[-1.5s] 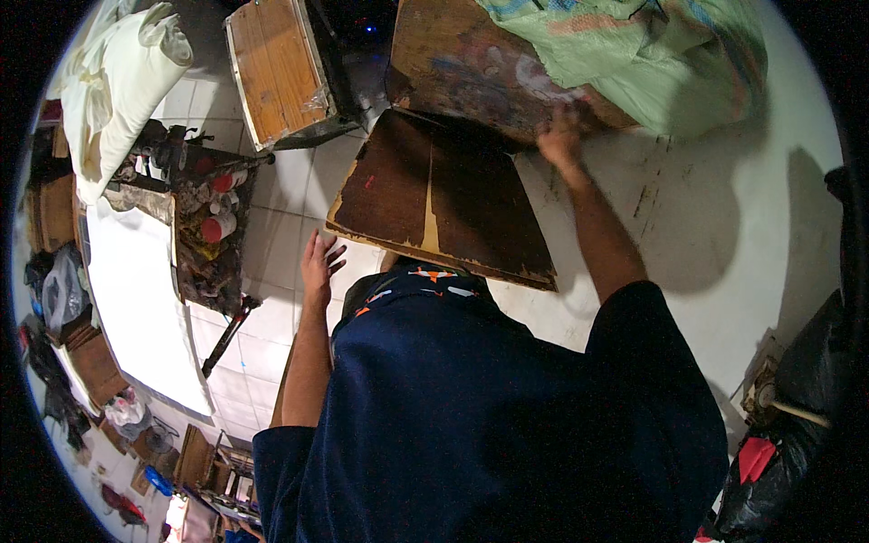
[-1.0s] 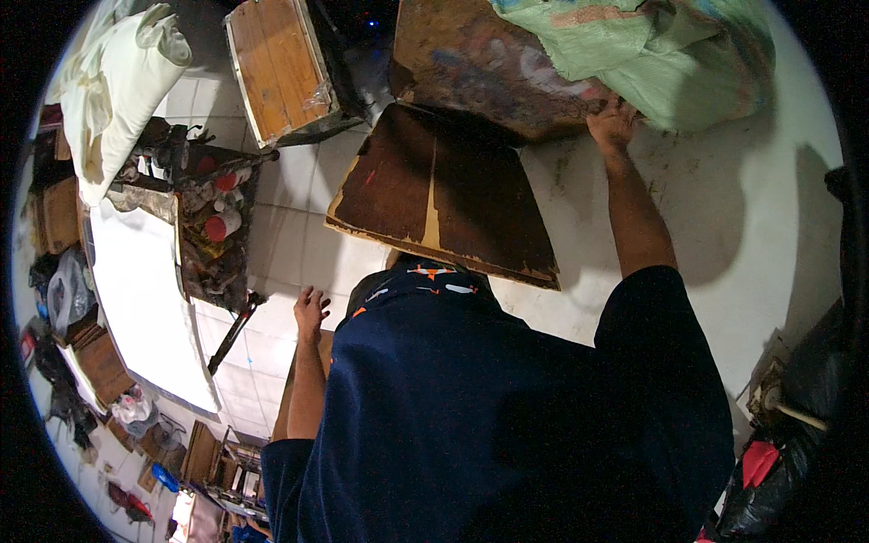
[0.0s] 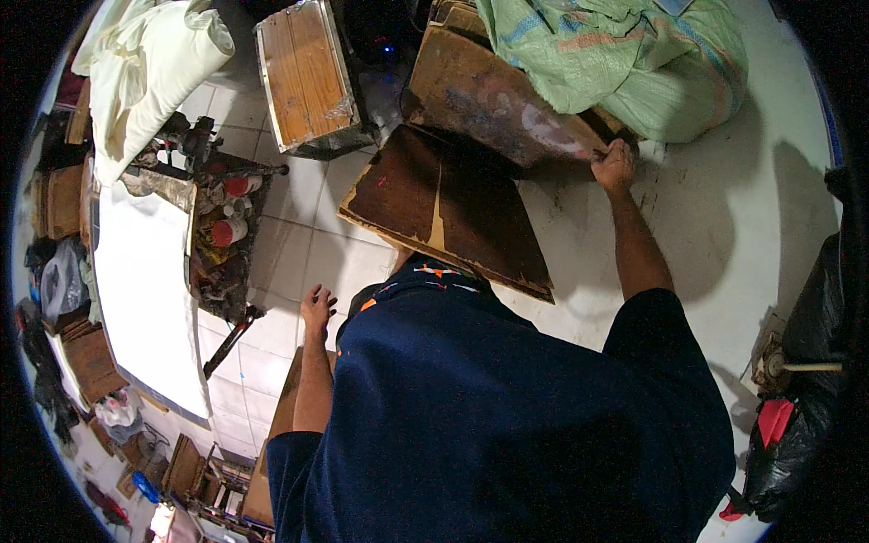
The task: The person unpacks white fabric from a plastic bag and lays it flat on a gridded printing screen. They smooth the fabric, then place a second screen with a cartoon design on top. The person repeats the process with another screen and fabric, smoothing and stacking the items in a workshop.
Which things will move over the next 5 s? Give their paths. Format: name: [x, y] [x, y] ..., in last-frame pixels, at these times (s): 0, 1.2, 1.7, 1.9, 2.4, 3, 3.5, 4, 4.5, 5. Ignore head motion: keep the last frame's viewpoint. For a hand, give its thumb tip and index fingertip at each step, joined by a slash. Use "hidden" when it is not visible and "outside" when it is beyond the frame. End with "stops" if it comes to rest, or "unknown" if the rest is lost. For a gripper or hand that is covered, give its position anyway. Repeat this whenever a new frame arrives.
paint-stained wooden board: [500, 102] [589, 33] [175, 47] [96, 123] [102, 206] [199, 221] [225, 270] [214, 293] [204, 290] [195, 287]
left hand: [324, 288]/[320, 284] outside unknown

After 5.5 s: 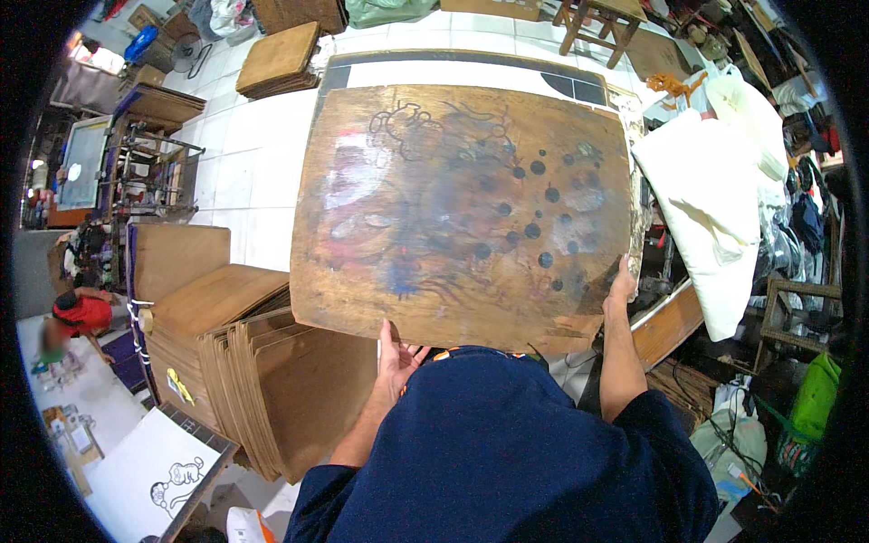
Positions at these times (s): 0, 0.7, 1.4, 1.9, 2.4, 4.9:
paint-stained wooden board: [462, 210] [448, 174] [455, 177] [449, 175] [452, 190] [579, 342]
left hand: [386, 321]/[414, 323] [373, 277]/[395, 274] [363, 284]/[383, 283] [363, 284]/[383, 281] [311, 318]/[333, 304] [402, 311]/[402, 311]
right hand: [627, 253]/[614, 265] [620, 210]/[609, 223] [611, 213]/[597, 231] [611, 206]/[598, 228] [611, 217]/[597, 233] [611, 353]/[615, 369]

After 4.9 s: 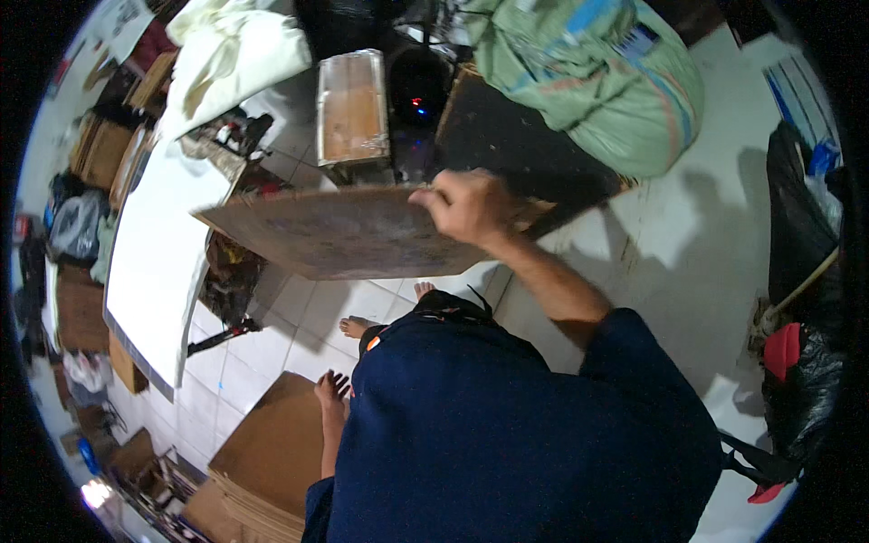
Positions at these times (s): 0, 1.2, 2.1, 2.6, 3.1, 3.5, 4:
paint-stained wooden board: [373, 233] [503, 147] hidden hidden hidden hidden hidden
black gridded board with brown back: [278, 445] [278, 445] [278, 445] [278, 445] [282, 459] [149, 446] [105, 325]
left hand: [329, 370]/[332, 369] [321, 372]/[326, 372] [262, 411]/[264, 425] [271, 469]/[262, 491] [251, 471]/[255, 476] [124, 463]/[119, 459] [153, 442]/[162, 439]
right hand: [421, 197]/[450, 199] [437, 201]/[432, 200] [167, 221]/[161, 221] [178, 325]/[173, 324] [205, 420]/[207, 415] [188, 482]/[165, 463] [95, 231]/[94, 210]

